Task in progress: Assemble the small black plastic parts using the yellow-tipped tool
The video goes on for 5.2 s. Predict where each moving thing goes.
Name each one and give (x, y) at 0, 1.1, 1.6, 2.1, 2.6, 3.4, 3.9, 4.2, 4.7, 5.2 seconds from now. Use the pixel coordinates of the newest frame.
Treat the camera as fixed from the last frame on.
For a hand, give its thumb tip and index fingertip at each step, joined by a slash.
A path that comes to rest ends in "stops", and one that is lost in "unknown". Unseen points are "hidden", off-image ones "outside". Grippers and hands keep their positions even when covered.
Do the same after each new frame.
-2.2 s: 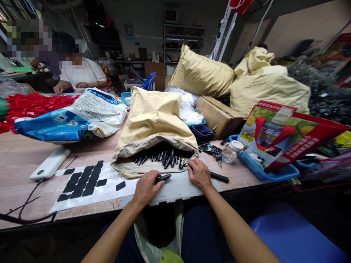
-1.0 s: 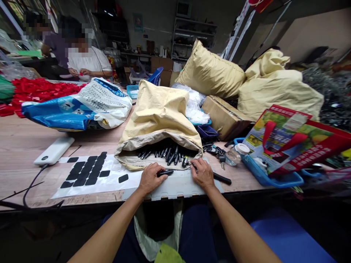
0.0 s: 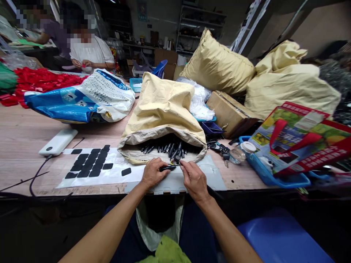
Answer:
small yellow-tipped mallet with black handle: (199, 180) (216, 174) (215, 175) stops
black plastic part: (167, 168) (168, 168) (168, 168) (168, 168) (171, 204) hidden hidden hidden hidden hidden
black plastic part: hidden hidden hidden hidden hidden (172, 153) (167, 169) (164, 175) (168, 170) (168, 169)
left hand: (169, 170)/(169, 167) (168, 170)/(168, 167) (168, 170)/(168, 167) (168, 171)/(168, 167) (172, 204)/(173, 201) (176, 158)/(173, 157) (169, 171)/(170, 166) (161, 172)/(170, 168) (169, 170)/(168, 167) (170, 171)/(169, 168)
right hand: (184, 167)/(179, 160) (199, 163)/(197, 159) (199, 163)/(197, 158) (198, 164)/(194, 156) (198, 163)/(196, 160) stops

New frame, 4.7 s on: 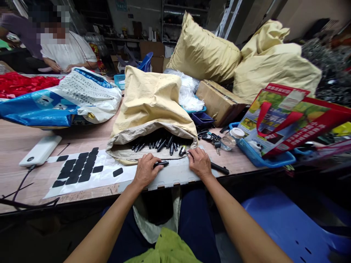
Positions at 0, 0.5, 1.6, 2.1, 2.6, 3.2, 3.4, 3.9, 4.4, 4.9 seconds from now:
small yellow-tipped mallet with black handle: (206, 162) (205, 162) (202, 169) (205, 164) stops
black plastic part: (161, 164) (161, 164) (162, 165) (161, 165) (161, 166) (168, 213) hidden hidden hidden hidden
black plastic part: hidden hidden hidden hidden hidden hidden hidden hidden (168, 146) (163, 158)
left hand: (161, 165)/(161, 162) (163, 166)/(162, 162) (163, 167)/(162, 163) (162, 167)/(161, 163) (164, 168)/(162, 164) (169, 213)/(169, 210) (165, 215)/(168, 207) (149, 139)/(141, 126) (170, 148)/(167, 148) (163, 161)/(162, 159)

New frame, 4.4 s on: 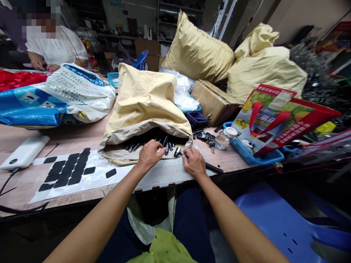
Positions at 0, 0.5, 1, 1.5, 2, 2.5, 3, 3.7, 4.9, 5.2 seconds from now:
small yellow-tipped mallet with black handle: (201, 162) (201, 163) (201, 162) (198, 163) (178, 175) (190, 167) (199, 160) stops
black plastic part: (163, 145) (158, 158) (155, 163) (156, 164) (151, 163) (156, 162) (155, 163) (161, 206) hidden hidden
left hand: (165, 147)/(162, 148) (158, 160)/(157, 158) (155, 166)/(154, 162) (154, 166)/(154, 161) (153, 166)/(155, 163) (153, 166)/(154, 162) (154, 166)/(154, 162) (161, 208)/(164, 201) (156, 167)/(155, 164) (156, 167)/(155, 163)
right hand: (184, 156)/(184, 153) (184, 155)/(184, 153) (184, 155)/(184, 153) (181, 153)/(179, 150) (162, 164)/(157, 159) (174, 156)/(170, 151) (183, 155)/(182, 152) stops

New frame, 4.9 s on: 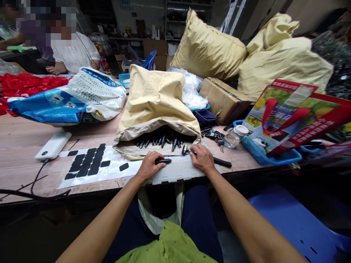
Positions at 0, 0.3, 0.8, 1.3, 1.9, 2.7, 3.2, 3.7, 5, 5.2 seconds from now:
small yellow-tipped mallet with black handle: (208, 159) (208, 159) (209, 159) (207, 159) (194, 168) (208, 159) (208, 159) (208, 160) (191, 166) (193, 168)
black plastic part: (163, 161) (163, 161) (163, 161) (162, 161) (163, 159) (163, 160) (165, 201) hidden hidden hidden
black plastic part: hidden hidden hidden hidden hidden hidden hidden (173, 144) (163, 158) (163, 159)
left hand: (165, 163)/(164, 160) (165, 163)/(164, 159) (165, 162)/(164, 159) (165, 162)/(164, 159) (165, 162)/(164, 159) (164, 162)/(163, 159) (165, 204)/(166, 203) (178, 146)/(174, 146) (164, 160)/(165, 158) (164, 160)/(165, 158)
right hand: (191, 153)/(191, 151) (191, 153)/(191, 151) (192, 153)/(190, 151) (190, 151)/(187, 149) (173, 158)/(169, 153) (190, 153)/(188, 151) (191, 154)/(189, 151) (190, 154)/(189, 152) (173, 154)/(170, 151) (173, 158)/(169, 154)

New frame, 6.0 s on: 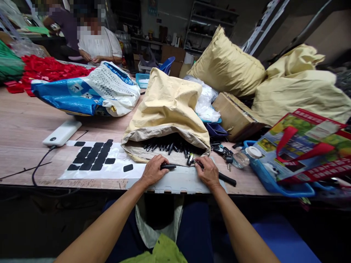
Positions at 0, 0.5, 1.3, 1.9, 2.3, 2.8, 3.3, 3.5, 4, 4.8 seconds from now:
black plastic part: (168, 167) (168, 168) (170, 169) (170, 170) (172, 172) (173, 173) (173, 173) (172, 173) (171, 171) (168, 173)
left hand: (166, 168)/(167, 165) (166, 169)/(168, 165) (169, 170)/(172, 167) (167, 170)/(171, 168) (168, 171)/(172, 169) (169, 173)/(171, 170) (170, 174)/(172, 172) (170, 174)/(172, 173) (169, 173)/(172, 170) (172, 175)/(171, 172)
right hand: (197, 164)/(195, 161) (189, 168)/(189, 160) (171, 171)/(174, 170) (170, 175)/(172, 171) (168, 176)/(172, 171) (172, 174)/(173, 174) (174, 173)/(174, 176) (174, 171)/(175, 176) (171, 178)/(173, 174) (171, 172)/(174, 176)

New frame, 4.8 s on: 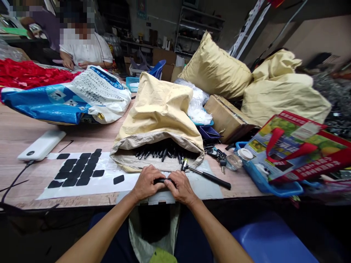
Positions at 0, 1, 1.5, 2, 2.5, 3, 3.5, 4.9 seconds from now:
black plastic part: hidden hidden hidden (164, 152) (162, 175) (167, 180) (166, 181) (161, 176)
left hand: (166, 184)/(166, 180) (164, 191)/(165, 186) (154, 234)/(158, 221) (166, 154)/(162, 153) (161, 177)/(161, 174) (164, 182)/(165, 178) (162, 180)/(164, 181) (161, 178)/(161, 174)
right hand: (166, 181)/(168, 184) (170, 181)/(168, 177) (172, 181)/(170, 179) (172, 178)/(170, 180) (172, 178)/(171, 180) (165, 184)/(166, 179) (165, 181)/(167, 184) (187, 172)/(185, 168)

